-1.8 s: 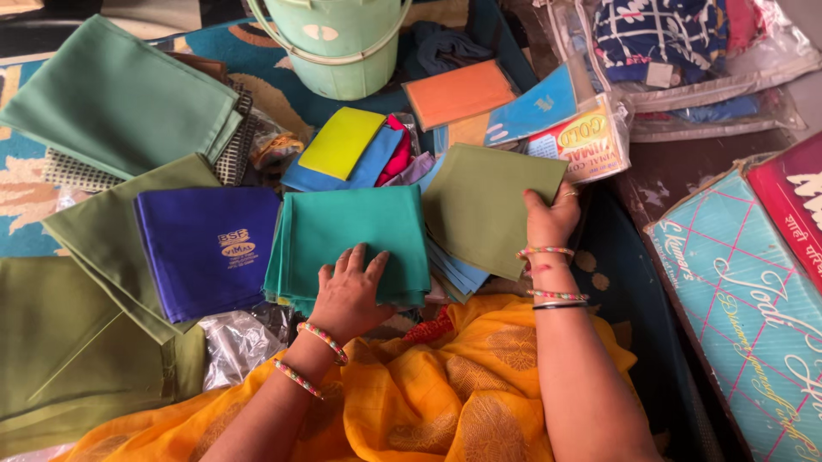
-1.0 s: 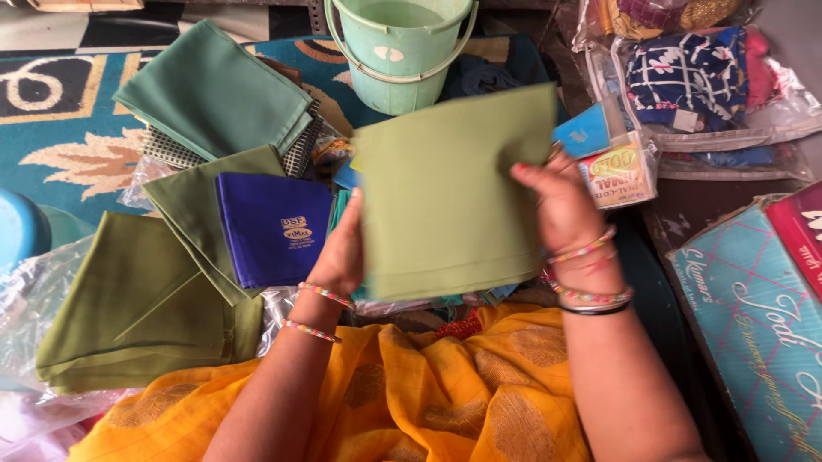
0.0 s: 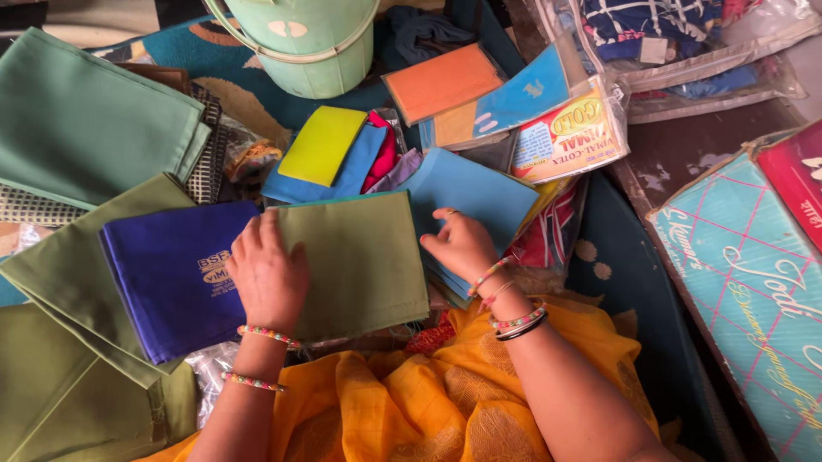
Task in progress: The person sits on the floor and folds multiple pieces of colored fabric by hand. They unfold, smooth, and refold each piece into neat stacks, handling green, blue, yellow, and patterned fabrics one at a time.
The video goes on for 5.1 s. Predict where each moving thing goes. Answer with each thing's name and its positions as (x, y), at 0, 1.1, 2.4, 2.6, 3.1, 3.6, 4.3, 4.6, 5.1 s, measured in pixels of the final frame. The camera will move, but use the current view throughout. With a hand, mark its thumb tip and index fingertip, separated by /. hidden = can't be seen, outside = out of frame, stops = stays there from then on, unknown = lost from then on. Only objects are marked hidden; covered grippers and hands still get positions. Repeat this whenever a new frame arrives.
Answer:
olive green folded cloth: (352, 267) (299, 261) (299, 261) (299, 261) (299, 261) hidden hidden hidden hidden
fabric stack with light blue top: (473, 212) (456, 211) (442, 324) (403, 327) (310, 309) (298, 249) (340, 252) (330, 265) (374, 306)
blue and navy folded cloth with gold logo: (180, 277) (180, 277) (180, 277) (180, 277) (180, 277) (180, 277) (180, 277) (180, 277) (213, 270)
left hand: (303, 251)/(277, 216) (394, 280)/(394, 265) (317, 262)/(410, 253) (305, 262)/(362, 246) (219, 271)/(309, 240) (257, 244)/(232, 205) (288, 262)/(264, 235) (275, 252)/(244, 233) (186, 278)/(119, 270)
right hand: (424, 241)/(437, 214) (473, 217)/(503, 185) (522, 246)/(501, 193) (478, 250)/(456, 183) (418, 211)/(400, 150) (386, 221)/(381, 192) (395, 257)/(401, 231) (398, 255)/(412, 222) (372, 272)/(371, 226)

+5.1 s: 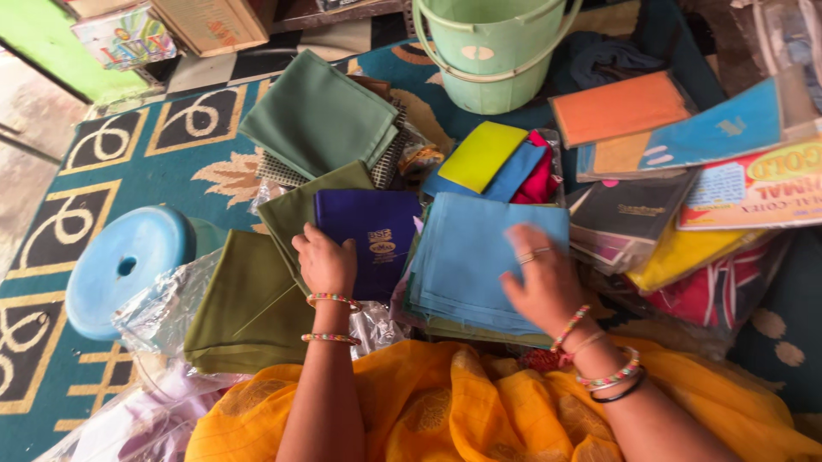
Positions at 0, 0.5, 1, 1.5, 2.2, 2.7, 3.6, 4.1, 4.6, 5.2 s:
blue and navy folded cloth with gold logo: (370, 241) (395, 150) (491, 255) (493, 241) (560, 202) (601, 188) stops
olive green folded cloth with gold print: (295, 216) (295, 216) (295, 216) (295, 216) (344, 234) (407, 170) (485, 255) (499, 256) stops
sage green folded cloth: (319, 118) (319, 118) (319, 118) (319, 118) (319, 118) (319, 118) (319, 118) (319, 118) (322, 126) (452, 209)
left hand: (350, 243)/(308, 225) (369, 209)/(367, 184) (476, 299)/(491, 285) (482, 293)/(494, 272) (326, 245)/(270, 239) (398, 248)/(407, 237) (456, 298)/(468, 279) (427, 252)/(419, 233) (313, 156)/(306, 168) (459, 260)/(483, 236)
right hand: (506, 276)/(515, 232) (484, 296)/(480, 266) (539, 246)/(533, 242) (558, 234)/(523, 230) (590, 220)/(585, 202) (566, 223)/(583, 205) (538, 270)/(532, 262) (477, 306)/(472, 258) (474, 315)/(466, 262) (533, 230)/(509, 227)

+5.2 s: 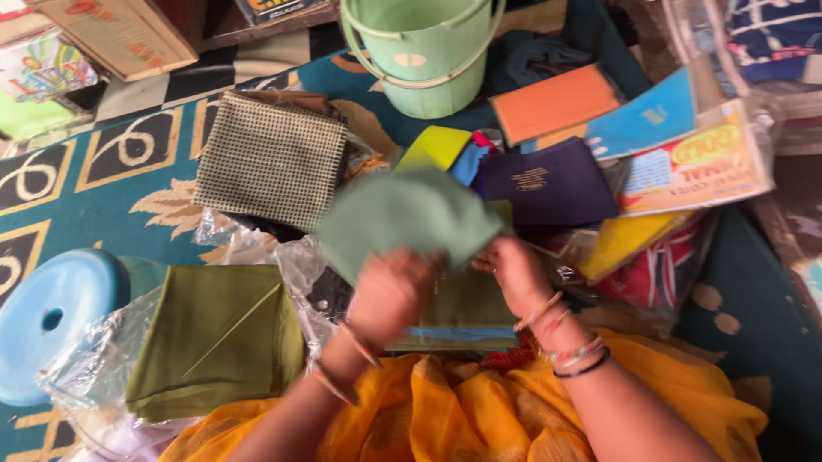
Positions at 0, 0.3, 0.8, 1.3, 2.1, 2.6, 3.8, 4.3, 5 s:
sage green folded cloth: (406, 225) (451, 257) (450, 272) (451, 266) (451, 266) hidden hidden hidden hidden
black and cream checkered cloth: (271, 159) (271, 159) (271, 159) (271, 159) (411, 211) (460, 249) (453, 246) stops
black folded cloth: hidden hidden hidden hidden (289, 174) (289, 174) (278, 172) (272, 162) (284, 320)
left hand: (417, 276)/(438, 249) (437, 325)/(465, 301) (425, 328)/(444, 296) (246, 186)/(207, 171) (440, 274)/(447, 254) (450, 307)/(451, 269) (250, 204)/(205, 217) (239, 177)/(226, 161) (229, 281)/(220, 269)
right hand: (489, 236)/(468, 235) (494, 244)/(487, 241) (497, 282)/(517, 264) (447, 310)/(431, 265) (491, 245)/(473, 232) (495, 256)/(498, 212) (452, 300)/(446, 254) stops

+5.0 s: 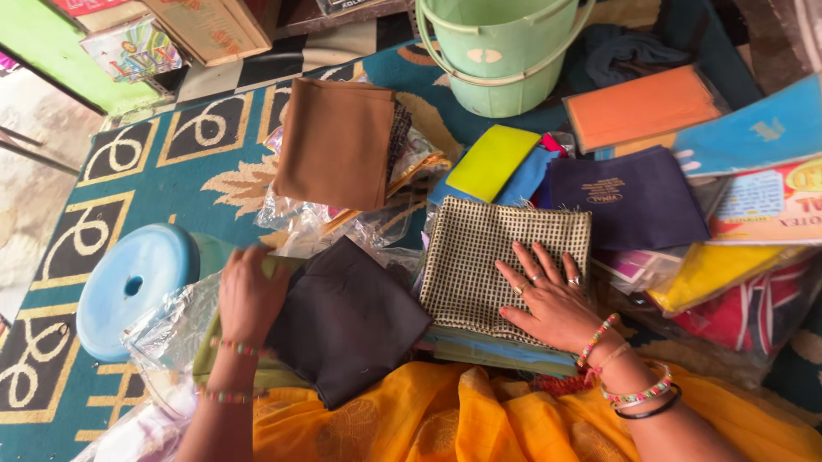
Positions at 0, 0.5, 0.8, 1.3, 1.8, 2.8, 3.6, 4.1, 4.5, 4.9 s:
brown folded cloth: (335, 144) (338, 140) (304, 134) (445, 296) (462, 288) (458, 274) (480, 261) (486, 256) (501, 230) (499, 193)
light grey frayed cloth: hidden hidden hidden (396, 252) (395, 250) (401, 252) (363, 231) (364, 237) (337, 239) (284, 225)
left hand: (281, 269)/(273, 256) (294, 169)/(289, 176) (258, 132)/(252, 133) (497, 319)/(503, 304) (484, 295)/(461, 248) (401, 277)/(369, 248) (329, 254)/(319, 234) (347, 256)/(340, 235) (321, 256)/(314, 235) (272, 251)/(264, 228)
right hand: (503, 313)/(501, 262) (502, 314)/(496, 260) (499, 308)/(496, 259) (516, 282)/(508, 244) (506, 296)/(497, 256) (499, 313)/(488, 272) (546, 268)/(546, 256) (530, 298)/(540, 280) (521, 247)/(539, 217) (551, 151)/(536, 118)

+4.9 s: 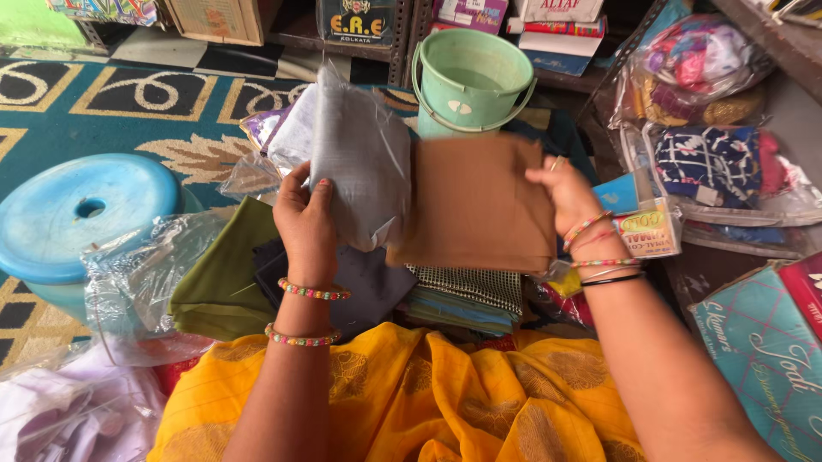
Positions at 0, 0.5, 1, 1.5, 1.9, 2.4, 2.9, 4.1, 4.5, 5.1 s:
brown folded cloth: (478, 203) (458, 269) (446, 264) (450, 274) stops
light grey frayed cloth: (360, 160) (393, 210) (360, 257) (342, 263) stops
white folded cloth: (295, 132) (295, 132) (295, 132) (295, 132) (317, 134) (341, 112) (416, 135) (466, 226) (451, 258) (460, 259)
left hand: (325, 184)/(317, 166) (363, 212)/(362, 198) (319, 241)/(321, 231) (338, 207)/(330, 195) (356, 157)/(347, 124) (338, 96)/(339, 92) (408, 73)/(425, 58) (481, 266)/(495, 238) (452, 277)/(472, 265) (474, 266)/(472, 246)
right hand: (530, 174)/(522, 154) (501, 249)/(511, 230) (473, 261)/(489, 226) (441, 287)/(434, 256) (439, 293)/(430, 257) (440, 294)/(433, 260) (506, 243)/(499, 224) (547, 223)/(504, 209) (490, 260)/(480, 252) (500, 275)/(509, 243)

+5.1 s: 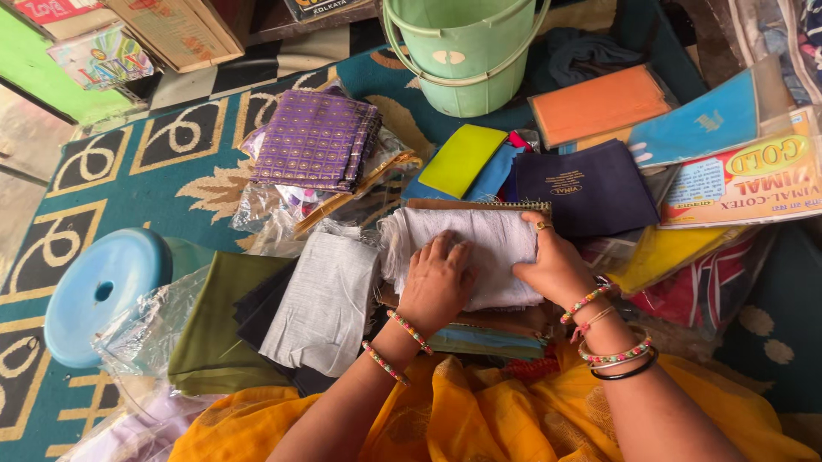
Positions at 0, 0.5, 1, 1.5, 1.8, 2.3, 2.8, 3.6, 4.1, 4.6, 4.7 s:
white folded cloth: (465, 257) (395, 266) stops
purple cloth with gold floral pattern: (316, 140) (316, 140) (318, 140) (287, 115) (304, 182) (454, 427) outside outside outside (510, 368) (500, 364)
left hand: (476, 270)/(470, 243) (477, 296)/(475, 247) (349, 203)/(333, 169) (282, 142)/(277, 143) (236, 213)/(226, 200) outside outside outside outside (323, 378)/(320, 350) (281, 311)/(276, 295)
right hand: (518, 268)/(529, 218) (471, 284)/(463, 232) (465, 301)/(464, 247) (465, 302)/(460, 246) (473, 301)/(474, 253) (600, 405)/(510, 360) outside outside outside/(578, 417) (564, 394)/(528, 339) (553, 385)/(518, 338)

